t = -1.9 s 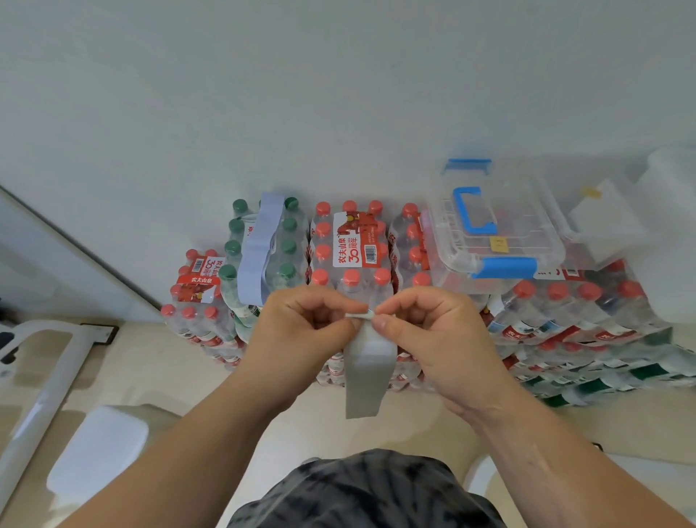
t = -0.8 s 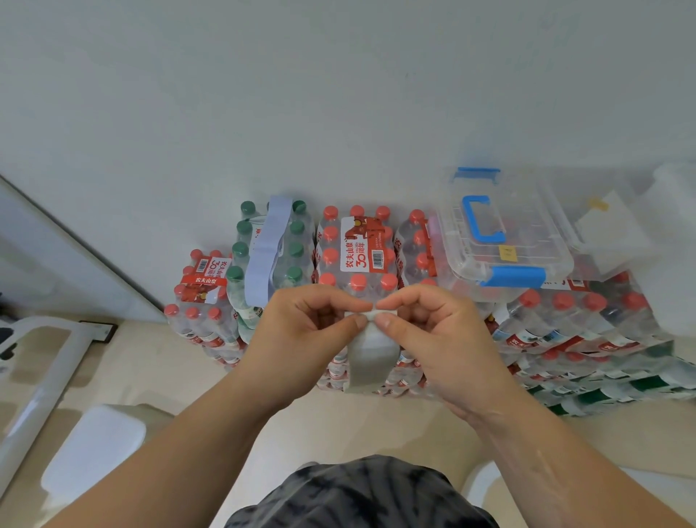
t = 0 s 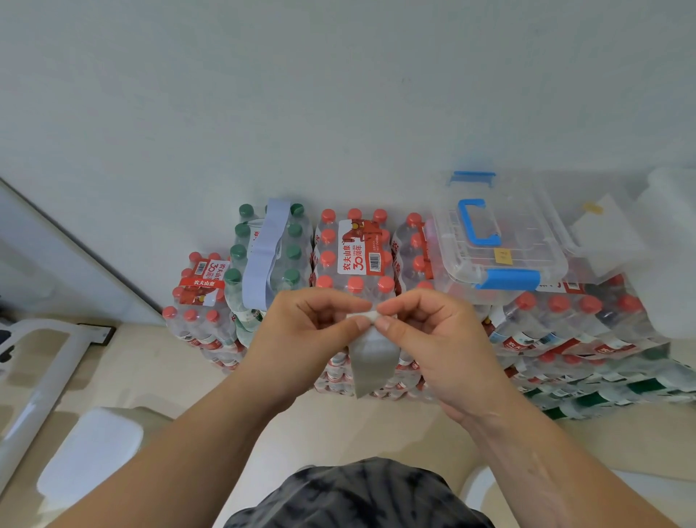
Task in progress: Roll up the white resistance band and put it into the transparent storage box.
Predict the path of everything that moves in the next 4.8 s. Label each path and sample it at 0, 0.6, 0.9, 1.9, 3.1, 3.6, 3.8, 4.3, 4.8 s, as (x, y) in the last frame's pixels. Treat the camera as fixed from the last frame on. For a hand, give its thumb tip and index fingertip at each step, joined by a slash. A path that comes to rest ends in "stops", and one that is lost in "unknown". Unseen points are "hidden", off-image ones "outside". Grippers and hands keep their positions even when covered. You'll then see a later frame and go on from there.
white resistance band: (373, 351) (373, 350) (369, 342) (373, 330) (373, 324) (371, 325) (372, 322) (373, 324) (367, 337)
left hand: (368, 315)/(371, 303) (364, 312)/(368, 305) (370, 316)/(371, 302) (362, 309)/(346, 308) (363, 307)/(365, 284) (368, 295)/(369, 280) (365, 302)/(367, 282) (365, 307)/(368, 285) (366, 311)/(368, 293)
right hand: (374, 321)/(376, 312) (372, 315)/(375, 301) (375, 311)/(381, 304) (383, 296)/(390, 290) (384, 293)/(390, 283) (395, 285)/(392, 278) (391, 294)/(393, 283) (394, 295)/(396, 286) (389, 306)/(394, 283)

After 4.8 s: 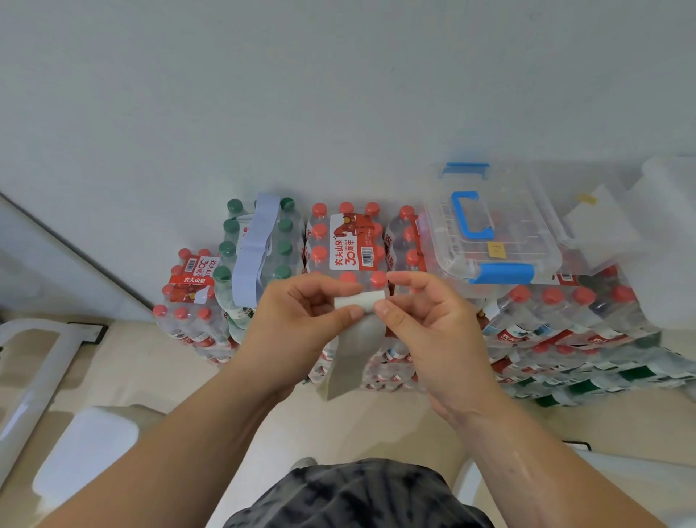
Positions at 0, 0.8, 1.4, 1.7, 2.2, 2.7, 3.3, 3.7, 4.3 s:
white resistance band: (357, 337) (376, 329) (370, 327) (379, 337) (369, 340) (370, 333) (370, 333) (376, 328) (371, 327)
right hand: (379, 305)/(384, 281) (396, 303)/(397, 300) (387, 307)/(391, 304) (386, 299)/(392, 302) (385, 299)/(393, 308) (382, 307)/(395, 313) stops

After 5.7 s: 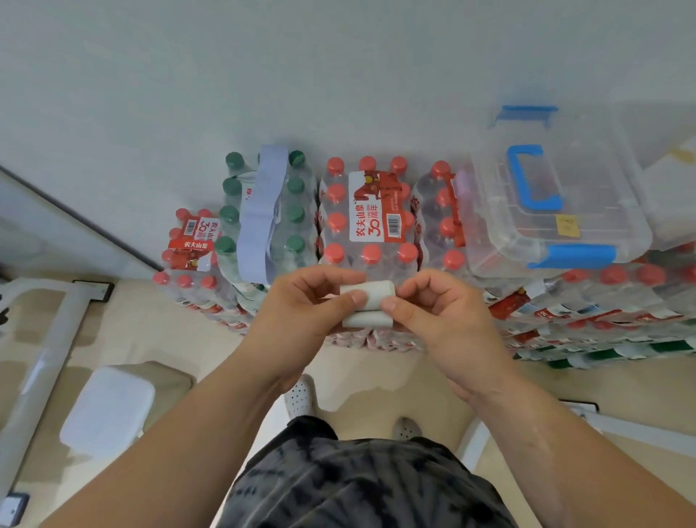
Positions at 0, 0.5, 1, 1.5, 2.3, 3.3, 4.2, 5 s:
white resistance band: (369, 302) (260, 245) (355, 189) (678, 171) outside (683, 184) outside (695, 163)
transparent box lid with yellow sticker: (669, 169) (669, 169) (669, 169) (669, 169) (669, 169) (669, 166) (695, 156) (686, 155)
left hand: (360, 296)/(363, 283) (250, 236)/(259, 231) (354, 207)/(370, 177) (684, 176)/outside (695, 184)/outside (651, 220)/(665, 209) (681, 196)/(695, 187) (674, 208)/(680, 193)
right hand: (384, 301)/(397, 301) (272, 255)/(276, 252) (371, 199)/(382, 190) (688, 185)/outside (684, 231)/(673, 237) (672, 223)/(649, 227) (674, 221)/(657, 228) (685, 214)/(647, 220)

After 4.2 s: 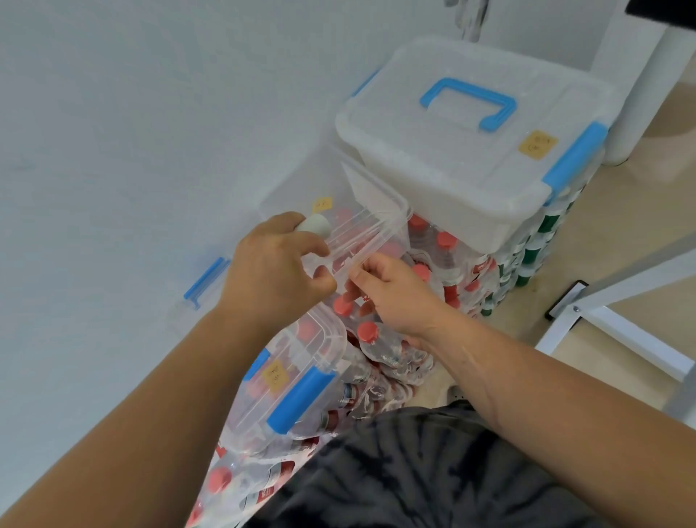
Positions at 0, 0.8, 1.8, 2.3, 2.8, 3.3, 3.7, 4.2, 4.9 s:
white resistance band: (313, 226) (307, 239) (259, 191) (209, 192) (129, 137) (140, 180) (201, 311) (207, 374) (229, 254)
transparent box lid with yellow sticker: (324, 207) (320, 209) (306, 192) (276, 181) (249, 138) (246, 168) (253, 271) (239, 315) (224, 322)
left hand: (322, 271)/(324, 254) (332, 275)/(325, 262) (292, 214)/(288, 214) (251, 214)/(246, 213) (178, 156)/(179, 162) (195, 201)/(191, 201) (239, 329)/(228, 327) (242, 408)/(239, 392) (236, 269)/(208, 250)
right hand: (354, 268)/(349, 286) (355, 258)/(346, 275) (359, 262)/(346, 275) (357, 266)/(344, 277) (354, 266)/(340, 274) (357, 265)/(347, 280) (360, 269)/(356, 285) (305, 299)/(321, 291) (235, 252)/(245, 252)

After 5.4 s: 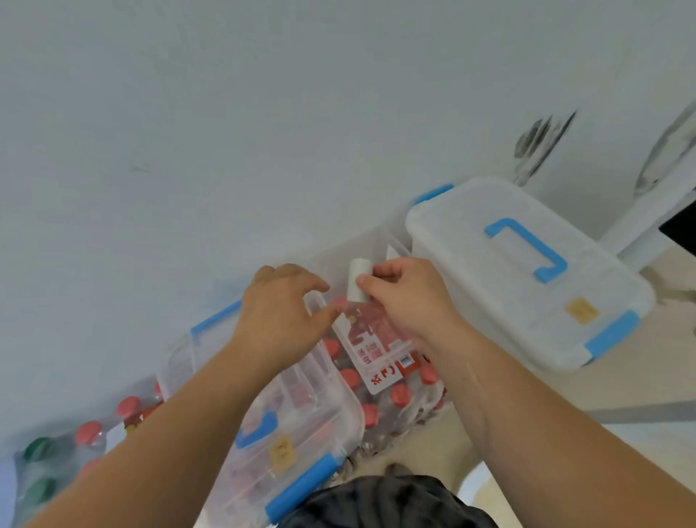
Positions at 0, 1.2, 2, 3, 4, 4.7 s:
white resistance band: (359, 280) (333, 301) (334, 302) hidden (342, 304) (342, 304)
transparent box lid with yellow sticker: (261, 365) (261, 365) (261, 365) (252, 356) (359, 289) (363, 290)
left hand: (347, 301)/(330, 283) (344, 322)/(321, 282) (344, 323)/(321, 281) (238, 387)/(212, 340) (352, 347)/(326, 283) (365, 341)/(331, 272)
right hand: (360, 277)/(361, 278) (333, 306)/(343, 301) (343, 306)/(348, 302) (317, 314)/(311, 301) (367, 300)/(382, 281) (355, 314)/(383, 268)

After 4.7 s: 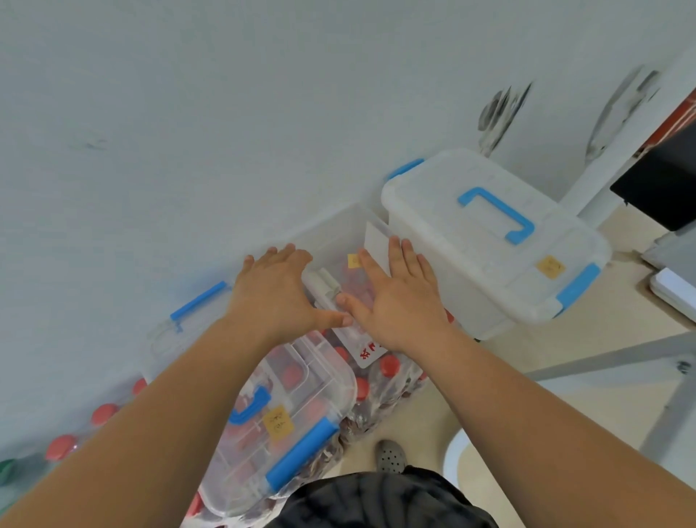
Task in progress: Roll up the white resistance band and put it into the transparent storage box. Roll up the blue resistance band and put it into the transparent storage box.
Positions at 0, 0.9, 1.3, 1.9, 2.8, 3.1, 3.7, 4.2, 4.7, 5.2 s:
left hand: (353, 316)/(312, 253) (355, 318)/(326, 225) (324, 296)/(285, 235) outside outside outside outside outside outside outside
right hand: (340, 291)/(363, 244) (336, 250)/(349, 211) (310, 242)/(320, 218) outside outside outside outside outside outside outside

